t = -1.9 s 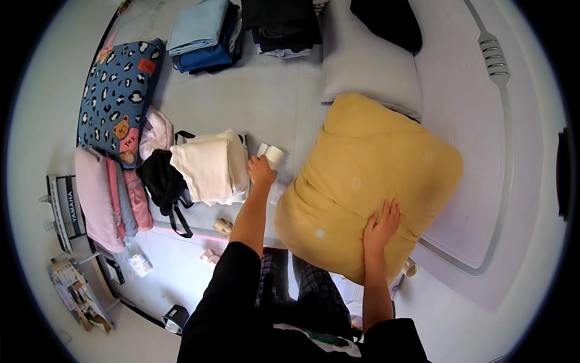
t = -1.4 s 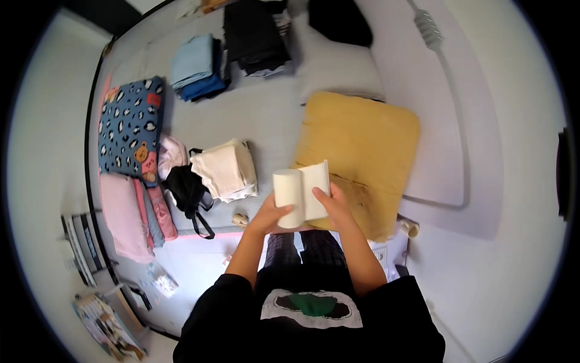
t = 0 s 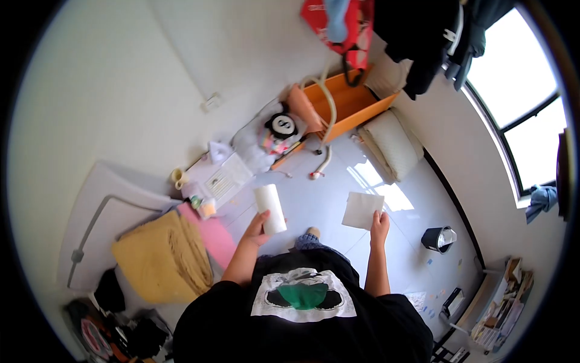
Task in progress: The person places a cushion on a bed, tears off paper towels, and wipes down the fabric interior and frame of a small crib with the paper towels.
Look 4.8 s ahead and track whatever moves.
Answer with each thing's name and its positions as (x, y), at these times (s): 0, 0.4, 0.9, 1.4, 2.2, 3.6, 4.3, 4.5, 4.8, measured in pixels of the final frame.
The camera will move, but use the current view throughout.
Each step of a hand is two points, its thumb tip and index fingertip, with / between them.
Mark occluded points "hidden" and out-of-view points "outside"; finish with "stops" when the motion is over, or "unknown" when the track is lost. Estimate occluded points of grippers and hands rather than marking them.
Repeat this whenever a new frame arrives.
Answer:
white paper towel roll: (270, 209) (361, 166) (360, 109) (364, 113) (360, 103) (343, 109) (344, 116) stops
white paper towel sheet: (362, 211) (403, 184) (400, 128) (389, 95) (343, 82) (319, 116) (316, 112) (321, 122) (326, 134)
left hand: (266, 211)/(275, 204) (354, 170)/(353, 169) (357, 111)/(351, 115) (360, 115)/(355, 118) (362, 113)/(353, 104) (350, 109)/(342, 112) (352, 115)/(341, 116) (355, 122)/(340, 117) (354, 121)/(340, 117)
right hand: (377, 211)/(374, 217) (413, 183)/(408, 184) (406, 127)/(403, 124) (391, 97)/(387, 95) (348, 84)/(344, 82) (322, 123)/(316, 120) (319, 118)/(313, 115) (325, 127)/(319, 125) (332, 139)/(327, 141)

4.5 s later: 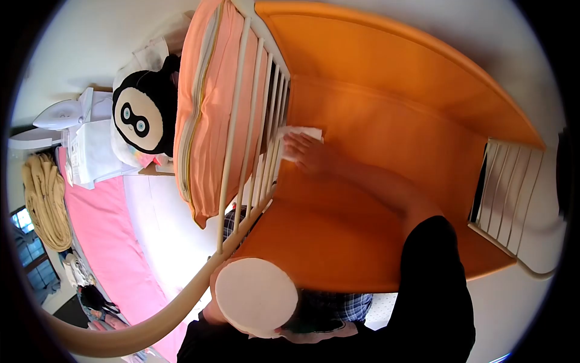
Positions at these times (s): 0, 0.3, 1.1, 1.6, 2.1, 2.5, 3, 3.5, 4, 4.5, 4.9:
white paper towel roll: (256, 297) (257, 290) (253, 285) (252, 276) (264, 273) (269, 271) (378, 240) (373, 226) (374, 224) (377, 230) (373, 229)
white paper towel sheet: (301, 142) (287, 177) (310, 160) (333, 188) (374, 172) (301, 151) (422, 155) (307, 84) (365, 95) (435, 115) (331, 83)
left hand: (275, 328)/(258, 262) (275, 326)/(260, 259) (276, 323)/(257, 252) (274, 313)/(248, 243) (283, 311)/(268, 243) (283, 304)/(264, 238) (404, 252)/(367, 216) (395, 248)/(356, 212) (396, 248)/(357, 213) (397, 249)/(363, 220) (395, 247)/(358, 219)
right hand: (298, 160)/(287, 144) (285, 202)/(273, 192) (309, 179)/(294, 177) (335, 206)/(322, 204) (375, 179)/(366, 166) (307, 182)/(293, 171) (417, 175)/(411, 159) (298, 108)/(294, 96) (362, 109)/(350, 98) (438, 139)/(428, 121) (327, 99)/(316, 88)

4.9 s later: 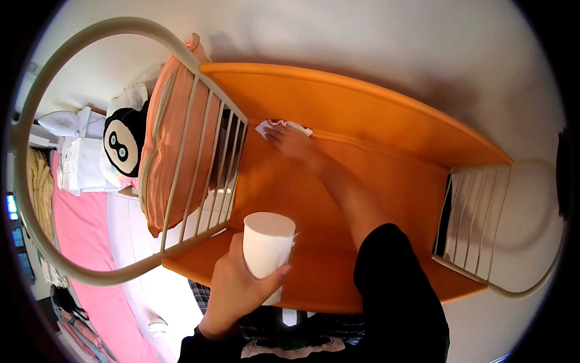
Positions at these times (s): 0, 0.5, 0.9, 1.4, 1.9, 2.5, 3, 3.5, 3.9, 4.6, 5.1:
white paper towel roll: (268, 249) (264, 250) (272, 256) (333, 264) (336, 263) (336, 263) (333, 262) (340, 262) (345, 260) (345, 260) (335, 262)
white paper towel sheet: (282, 129) (394, 155) (451, 173) (405, 158) (453, 176) (362, 164) (428, 180) (371, 169) (261, 155) (297, 145) (413, 178)
left hand: (289, 268)/(258, 239) (283, 266)/(256, 235) (294, 266)/(267, 237) (350, 277)/(328, 247) (356, 278)/(329, 247) (353, 278)/(328, 247) (353, 280)/(324, 246) (355, 286)/(326, 247) (359, 286)/(328, 243) (358, 288)/(326, 244) (352, 289)/(323, 248)
right hand: (278, 143)/(268, 134) (389, 165)/(380, 153) (449, 180)/(446, 169) (397, 170)/(386, 158) (443, 182)/(443, 168) (352, 192)/(343, 177) (414, 184)/(412, 172) (370, 189)/(361, 177) (260, 179)/(253, 167) (279, 167)/(275, 144) (399, 185)/(400, 168)

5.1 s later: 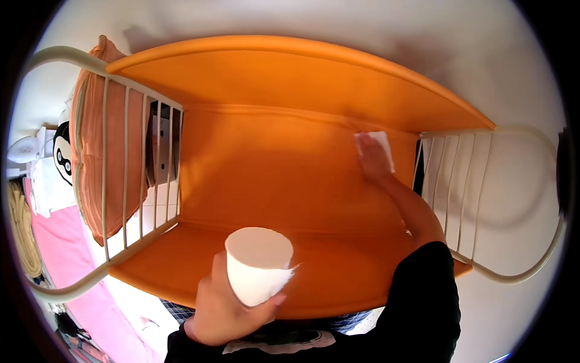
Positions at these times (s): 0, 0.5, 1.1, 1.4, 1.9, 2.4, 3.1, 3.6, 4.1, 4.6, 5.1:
white paper towel roll: (258, 266) (268, 264) (268, 272) (268, 274) (257, 273) (270, 269) (141, 211) (146, 221) (152, 222) stops
white paper towel sheet: (376, 148) (379, 123) (211, 153) (253, 206) (196, 183) (294, 202) (213, 185) (311, 150) (261, 184) (308, 164) (400, 172)
left hand: (283, 298)/(241, 250) (287, 297)/(243, 247) (278, 300)/(238, 254) (280, 304)/(237, 255) (269, 301)/(232, 257) (281, 299)/(242, 256) (144, 230)/(123, 196) (152, 239)/(136, 213) (156, 242)/(141, 212) (155, 240)/(140, 205) (156, 243)/(140, 212)
right hand: (360, 156)/(359, 137) (375, 136)/(378, 119) (214, 172)/(207, 173) (249, 221)/(240, 223) (198, 209)/(186, 211) (285, 221)/(279, 221) (218, 220)/(202, 220) (295, 173)/(289, 151) (255, 211)/(238, 199) (311, 192)/(296, 178) (389, 184)/(386, 172)

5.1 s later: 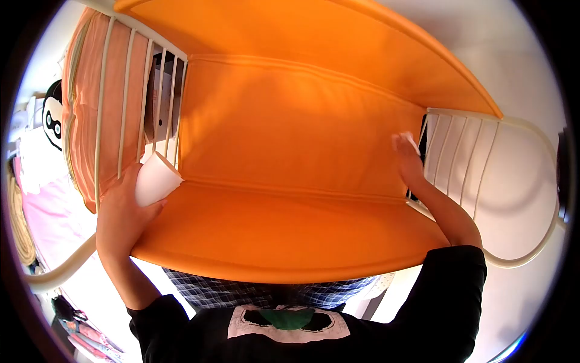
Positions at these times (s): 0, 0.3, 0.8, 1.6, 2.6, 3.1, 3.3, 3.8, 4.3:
white paper towel sheet: (407, 142) (260, 145) (420, 167) (294, 164) (285, 139) (380, 144) (408, 147) (407, 130) (401, 130)
right hand: (395, 152)/(393, 140) (267, 167)/(256, 161) (412, 176)/(411, 171) (299, 181)/(284, 179) (291, 155)/(280, 145) (415, 143)/(415, 140) (412, 156)/(411, 151) (420, 135)/(410, 112) (414, 161)/(406, 116)

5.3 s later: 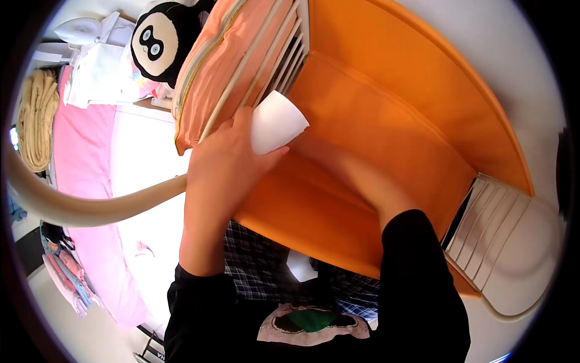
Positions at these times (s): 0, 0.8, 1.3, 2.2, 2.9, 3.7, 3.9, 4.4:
white paper towel roll: (275, 123) (273, 133) (261, 139) (257, 146) (257, 145) (260, 147) (264, 149) (266, 148)
white paper towel sheet: hidden (330, 176) (420, 223) (468, 164) (441, 228) (427, 233) (426, 218) (418, 171)
left hand: (276, 151)/(249, 121) (278, 155)/(252, 125) (268, 153)/(249, 125) (260, 159)/(247, 126) (258, 158)/(247, 123) (261, 162)/(251, 126) (264, 164)/(256, 129) (270, 164)/(261, 129)
right hand: (271, 135)/(270, 137) (332, 190)/(325, 188) (417, 235)/(413, 231) (470, 173)/(467, 164) (444, 233)/(442, 232) (429, 236)/(430, 234) (441, 245)/(442, 244) (414, 184)/(410, 179)

